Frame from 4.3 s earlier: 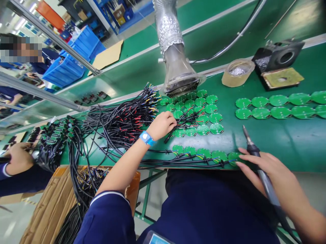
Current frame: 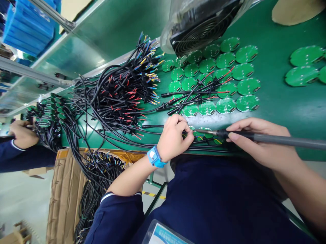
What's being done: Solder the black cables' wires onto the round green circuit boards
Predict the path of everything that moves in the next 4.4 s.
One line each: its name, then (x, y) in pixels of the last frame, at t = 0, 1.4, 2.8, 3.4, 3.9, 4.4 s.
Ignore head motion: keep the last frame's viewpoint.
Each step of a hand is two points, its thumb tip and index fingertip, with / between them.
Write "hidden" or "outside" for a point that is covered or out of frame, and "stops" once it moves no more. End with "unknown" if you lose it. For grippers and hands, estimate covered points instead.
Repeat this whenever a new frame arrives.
soldering iron: (260, 138) (295, 134) (295, 145) (291, 146) (295, 143) (292, 145)
left hand: (191, 132)/(189, 133) (190, 131)/(188, 132) (211, 131)/(207, 132) (211, 131)/(206, 133) (211, 132)/(208, 132) (212, 133)/(208, 135)
right hand: (229, 136)/(230, 130) (275, 138)/(285, 127) (252, 141)/(257, 135) (253, 141)/(259, 135) (258, 139)/(262, 134) (255, 141)/(258, 135)

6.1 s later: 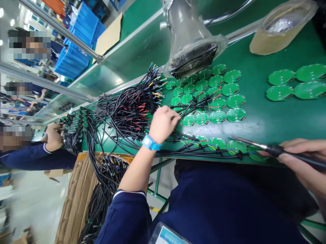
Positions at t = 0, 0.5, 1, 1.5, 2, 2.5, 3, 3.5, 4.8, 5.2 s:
soldering iron: (290, 155) (319, 162) (311, 162) (309, 162) (314, 159) (313, 159) (311, 161) (311, 161) outside outside
left hand: (183, 121)/(181, 120) (204, 134)/(205, 131) (221, 142)/(216, 143) (222, 143)/(216, 143) (222, 143)/(216, 143) (222, 145)/(217, 144) (223, 145)/(214, 144) (222, 146)/(213, 145) (199, 92)/(194, 95) (243, 141)/(240, 140)
right hand: (278, 159)/(288, 153) (278, 156)/(289, 152) (267, 153)/(274, 149) (265, 152)/(272, 149) (272, 152)/(278, 149) (268, 152)/(273, 149) (268, 154)/(274, 151) (270, 153)/(276, 149) (290, 162)/(314, 156) (304, 166)/(325, 165)

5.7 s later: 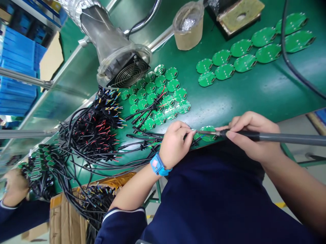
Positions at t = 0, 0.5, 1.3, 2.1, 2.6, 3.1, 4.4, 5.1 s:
soldering iron: (260, 136) (260, 136) (265, 130) (260, 133) (269, 128) (273, 122) (293, 134) (296, 132)
left hand: (194, 133)/(192, 134) (195, 133)/(192, 134) (195, 136)/(194, 134) (196, 137)/(194, 136) (196, 135)/(194, 136) (166, 110)/(165, 106) (213, 131)/(208, 132) (213, 135)/(210, 133)
right hand: (227, 138)/(235, 133) (231, 136)/(239, 132) (234, 130)/(243, 129) (231, 136)/(237, 131) (246, 128)/(255, 126) (262, 125)/(275, 120) (255, 134)/(264, 130) (260, 133)/(269, 130)

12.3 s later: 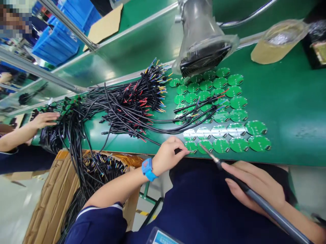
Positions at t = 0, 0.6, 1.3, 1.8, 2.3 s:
soldering iron: (252, 195) (244, 196) (241, 196) (223, 198) (219, 198)
right hand: (228, 176)/(224, 166) (215, 177)/(215, 170) (217, 178)/(216, 173) (206, 178)/(207, 172) (204, 178)/(206, 172)

